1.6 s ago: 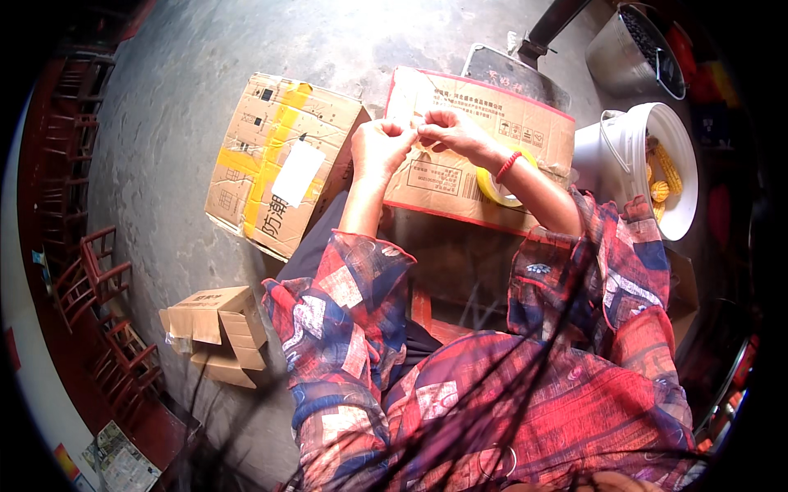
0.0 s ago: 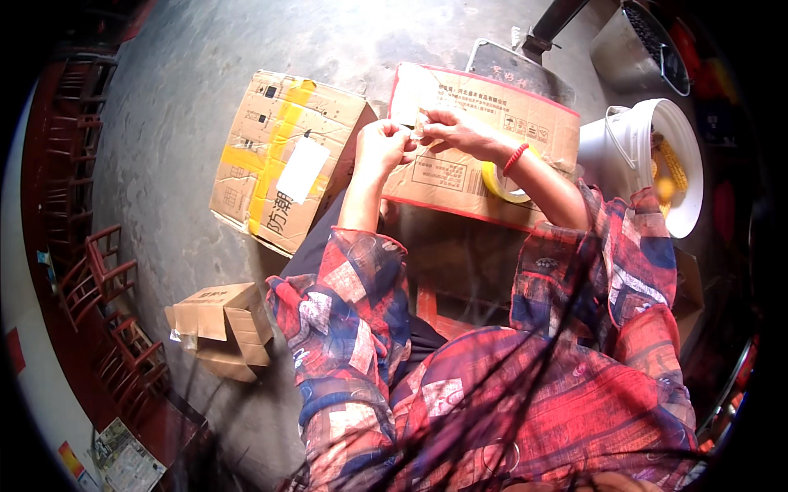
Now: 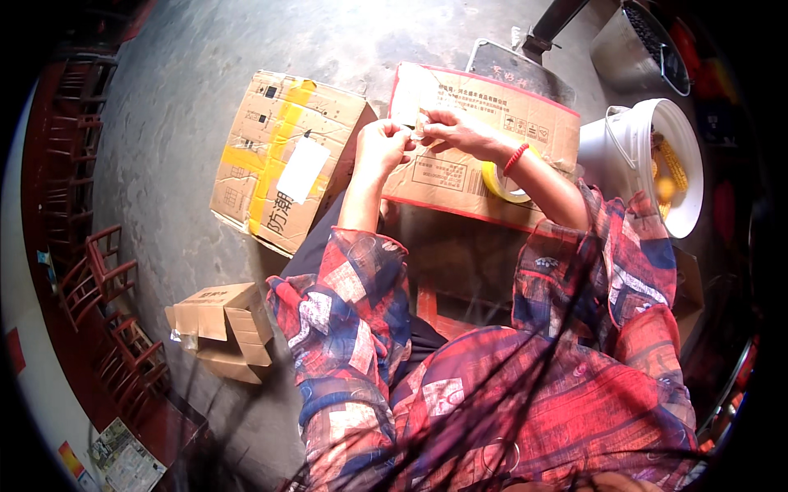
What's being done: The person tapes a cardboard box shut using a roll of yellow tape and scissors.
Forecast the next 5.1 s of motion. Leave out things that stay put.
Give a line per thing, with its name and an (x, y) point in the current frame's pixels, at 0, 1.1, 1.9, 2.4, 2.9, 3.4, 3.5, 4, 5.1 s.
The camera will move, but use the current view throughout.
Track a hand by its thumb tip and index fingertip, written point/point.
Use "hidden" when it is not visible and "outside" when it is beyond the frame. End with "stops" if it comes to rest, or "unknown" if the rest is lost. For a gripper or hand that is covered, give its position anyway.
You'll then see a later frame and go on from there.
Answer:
crumpled strip of clear tape: (417, 127) (414, 127) (421, 125) (411, 124) (415, 122) (404, 127) (405, 125) (399, 126) (408, 130)
left hand: (409, 131)/(411, 133) (407, 128)/(402, 127) (416, 124)/(413, 124) (395, 119)/(392, 120) (385, 118)/(386, 120) (381, 116)/(381, 115) (385, 116)/(385, 115) (387, 121)/(387, 119) (393, 120)/(394, 126)
right hand: (423, 128)/(417, 131) (421, 134)/(422, 133) (429, 131)/(430, 132) (426, 132)/(431, 132) (433, 126)/(434, 126) (424, 137)/(425, 137) (425, 136)/(425, 136) (408, 132)/(406, 132) (412, 115)/(411, 119)

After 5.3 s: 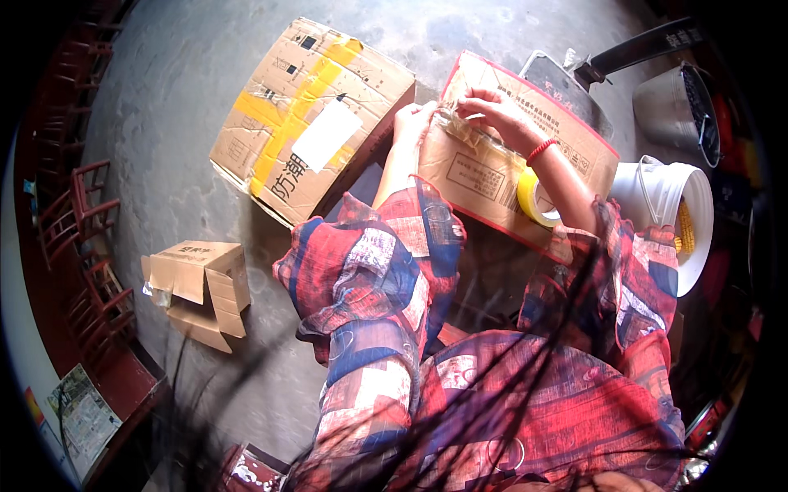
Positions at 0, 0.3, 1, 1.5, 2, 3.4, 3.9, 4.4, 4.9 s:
crumpled strip of clear tape: (448, 118) (447, 116) (465, 122) (470, 119) (460, 114) (452, 115) (464, 119) (461, 118) (456, 115)
left hand: (435, 104)/(431, 111) (439, 104)/(431, 108) (457, 112)/(442, 101) (448, 105)/(442, 100) (458, 86)/(448, 90) (459, 93)/(452, 95) (462, 110)/(456, 102) (453, 107)/(447, 103) (432, 100)/(433, 96)
right hand: (463, 100)/(461, 104) (457, 96)/(455, 99) (483, 98)/(481, 105) (500, 105)/(497, 113) (467, 110)/(463, 112) (472, 109)/(470, 114) stops

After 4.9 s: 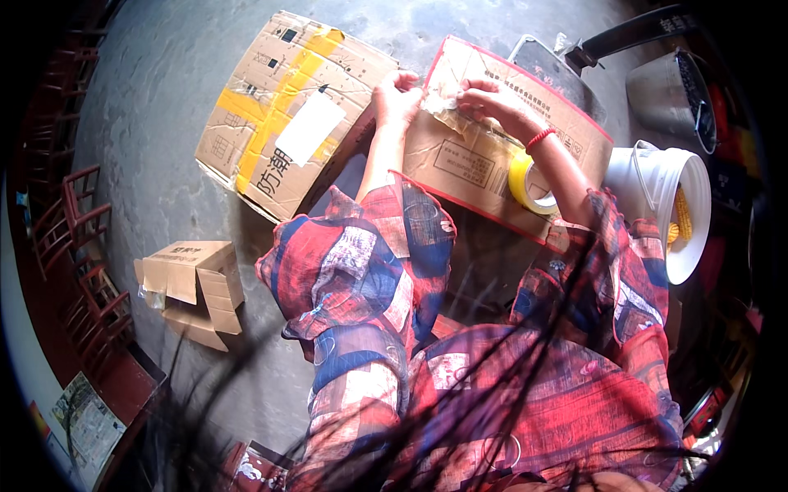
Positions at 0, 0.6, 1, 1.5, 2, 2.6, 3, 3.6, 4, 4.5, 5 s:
yellow tape roll: (533, 183) (533, 183) (533, 183) (533, 183) (533, 183) (533, 183) (533, 183) (533, 183) (533, 183) (533, 183) (583, 199)
crumpled strip of clear tape: (440, 102) (435, 108) (431, 107) (422, 107) (413, 107) (423, 97) (441, 106) (456, 107) stops
left hand: (414, 88)/(416, 84) (429, 101)/(413, 90) (427, 96)/(413, 87) (418, 100)/(415, 101) (418, 97)/(417, 100) (408, 90)/(408, 85) (440, 116)/(418, 87) (450, 120)/(416, 80) (443, 118)/(410, 78) (496, 130)/(501, 84) (512, 173)/(527, 152)
right hand: (461, 93)/(459, 99) (411, 85)/(423, 94) (412, 83)/(424, 91) (412, 83)/(425, 86) (426, 97)/(414, 94) (429, 77)/(408, 62) (508, 91)/(492, 77) (595, 153)/(598, 142) (586, 186)/(578, 183) (565, 176)/(562, 177) (566, 187)/(577, 180)

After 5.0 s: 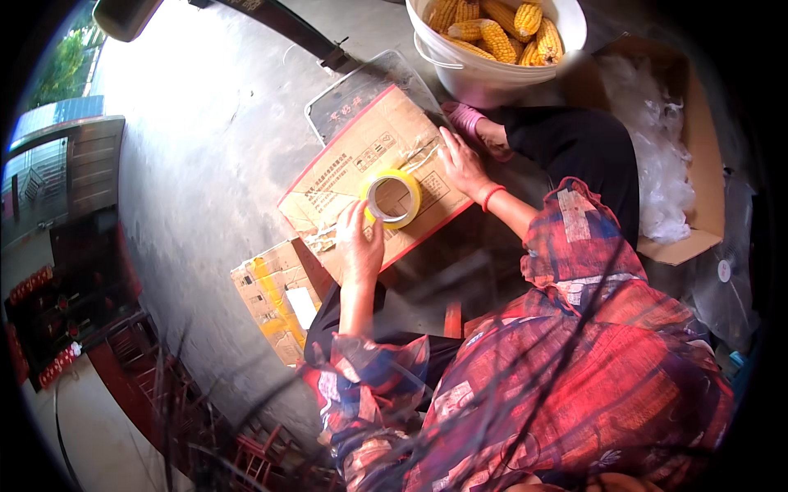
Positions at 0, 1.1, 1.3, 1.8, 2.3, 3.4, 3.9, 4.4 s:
yellow tape roll: (390, 198) (346, 174) (350, 166) (348, 158) (354, 179) (327, 158) stops
left hand: (378, 221)/(365, 202) (346, 190)/(341, 169) (349, 185)/(343, 165) (341, 184)/(338, 180) (364, 195)/(356, 181) (355, 174)/(336, 178) stops
right hand: (440, 144)/(440, 126) (342, 146)/(342, 165) (346, 154)/(342, 159) (353, 164)/(342, 161) (365, 171)/(347, 167) (330, 158)/(324, 157) (334, 162)/(322, 158) (331, 165)/(322, 160)

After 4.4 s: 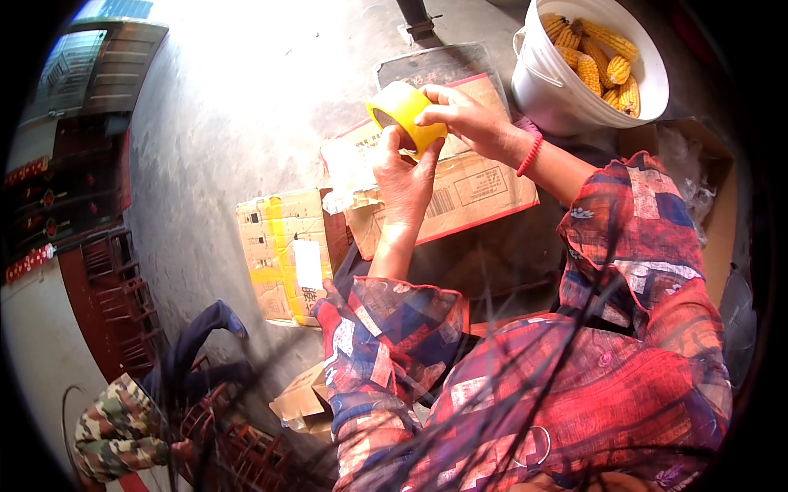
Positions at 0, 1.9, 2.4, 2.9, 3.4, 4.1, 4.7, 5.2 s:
yellow tape roll: (406, 117) (410, 115) (414, 116) (424, 112) (423, 111) stops
left hand: (441, 139)/(418, 135) (438, 140)/(416, 135) (444, 145)/(423, 141) (371, 149)/(361, 137) (379, 199)/(374, 189) (404, 206)/(393, 193) (410, 221)/(386, 183) (397, 224)/(379, 185)
right hand: (423, 119)/(410, 112) (421, 120)/(408, 111) (429, 118)/(415, 110) (427, 112)/(419, 105) (425, 113)/(417, 104) (431, 107)/(420, 99) stops

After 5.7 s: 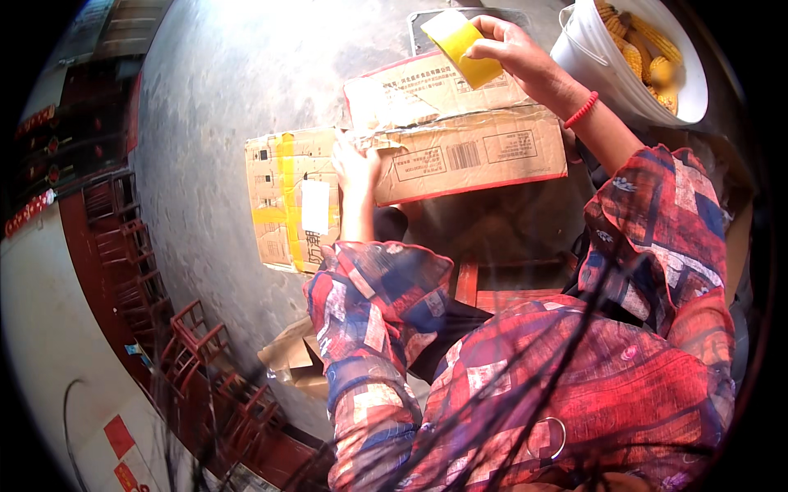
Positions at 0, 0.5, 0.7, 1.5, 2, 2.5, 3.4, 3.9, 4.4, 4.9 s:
yellow tape roll: (462, 49) (467, 58) (462, 61) (474, 49) (503, 46) (521, 44) hidden hidden hidden hidden
left hand: (372, 148)/(343, 130) (358, 130)/(353, 125) (356, 127)/(353, 123) (358, 142)/(355, 144) (347, 151)/(339, 146) (423, 121)/(415, 94) (426, 140)/(407, 103) (465, 143)/(460, 103) (473, 150)/(466, 115) (510, 161)/(510, 127)
right hand: (471, 51)/(458, 40) (474, 57)/(464, 47) (472, 59)/(461, 50) (486, 48)/(472, 39) (513, 39)/(503, 37) (529, 42)/(521, 42) (543, 197)/(545, 197) (537, 151)/(533, 154) (518, 102)/(515, 100) (515, 100)/(515, 98)

